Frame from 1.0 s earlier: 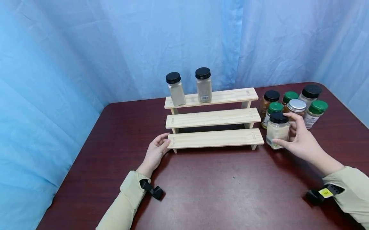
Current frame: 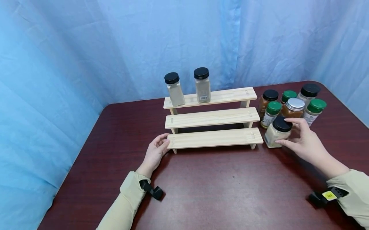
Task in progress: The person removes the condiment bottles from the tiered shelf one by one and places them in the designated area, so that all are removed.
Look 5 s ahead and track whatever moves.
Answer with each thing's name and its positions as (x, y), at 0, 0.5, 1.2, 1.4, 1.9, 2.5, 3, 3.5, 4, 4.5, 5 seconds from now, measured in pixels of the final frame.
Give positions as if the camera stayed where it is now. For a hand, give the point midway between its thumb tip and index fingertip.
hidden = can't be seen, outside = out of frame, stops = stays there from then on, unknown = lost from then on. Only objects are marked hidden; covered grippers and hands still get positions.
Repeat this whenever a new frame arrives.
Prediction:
right hand: (283, 130) (284, 128) (284, 126) (283, 125) (282, 119) (261, 114) (233, 103) (219, 91) (209, 86) (205, 85) (205, 85)

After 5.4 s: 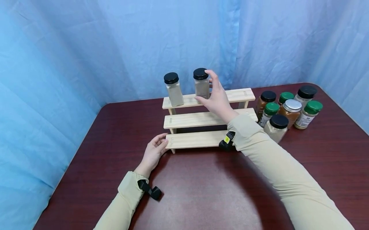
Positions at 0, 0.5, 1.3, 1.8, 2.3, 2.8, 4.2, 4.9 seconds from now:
black-lidded square jar of grey powder: (202, 84) (201, 85) (203, 95) (207, 111) (216, 121) (229, 125) (300, 125) (311, 125)
right hand: (203, 85) (203, 86) (205, 96) (210, 111) (219, 121) (233, 125) (305, 127) (315, 125)

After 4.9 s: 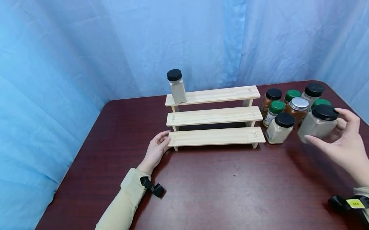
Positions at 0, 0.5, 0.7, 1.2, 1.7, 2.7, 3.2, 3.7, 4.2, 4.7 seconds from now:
black-lidded square jar of grey powder: (318, 124) (309, 128) (306, 128) (305, 129) (305, 131) (304, 130) (304, 129) (304, 129) (304, 129) hidden
right hand: (322, 124) (313, 124) (310, 123) (308, 124) (309, 128) (308, 126) (307, 125) (319, 116) (314, 106) (269, 112)

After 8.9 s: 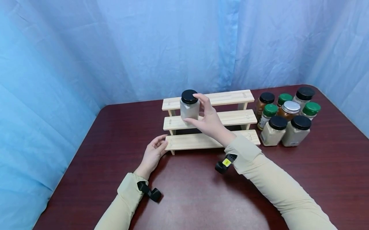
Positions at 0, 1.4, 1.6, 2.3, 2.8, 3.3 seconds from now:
black-lidded square jar of off-white powder: (190, 107) (325, 120) (339, 119) (325, 129) (318, 129) hidden
right hand: (192, 108) (323, 121) (338, 123) (330, 123) (322, 126) unknown

